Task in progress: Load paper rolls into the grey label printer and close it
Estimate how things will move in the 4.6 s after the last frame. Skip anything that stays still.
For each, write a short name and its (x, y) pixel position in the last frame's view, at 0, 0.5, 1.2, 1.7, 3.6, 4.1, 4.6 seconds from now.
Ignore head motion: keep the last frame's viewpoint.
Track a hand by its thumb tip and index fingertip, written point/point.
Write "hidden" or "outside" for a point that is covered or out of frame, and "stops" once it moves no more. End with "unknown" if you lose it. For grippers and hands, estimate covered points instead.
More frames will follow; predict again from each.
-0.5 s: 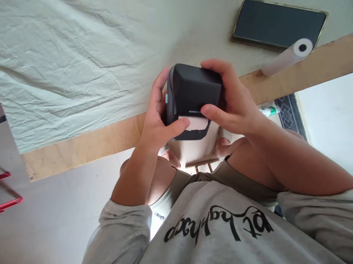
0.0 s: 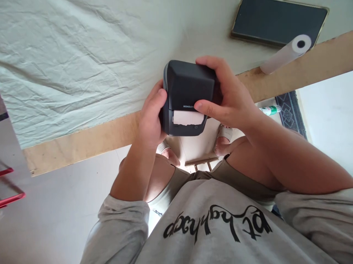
white paper roll: (188, 117) (187, 118) (186, 118) (188, 108) (230, 72) stops
slim white paper roll: (286, 54) (286, 54) (286, 54) (286, 54) (286, 54) (266, 61) (201, 105)
left hand: (165, 86)/(180, 84) (157, 81)/(179, 88) (154, 80)/(179, 86) (163, 80)/(182, 82) (176, 98)/(185, 83) (173, 92)/(180, 80) (169, 95)/(178, 85)

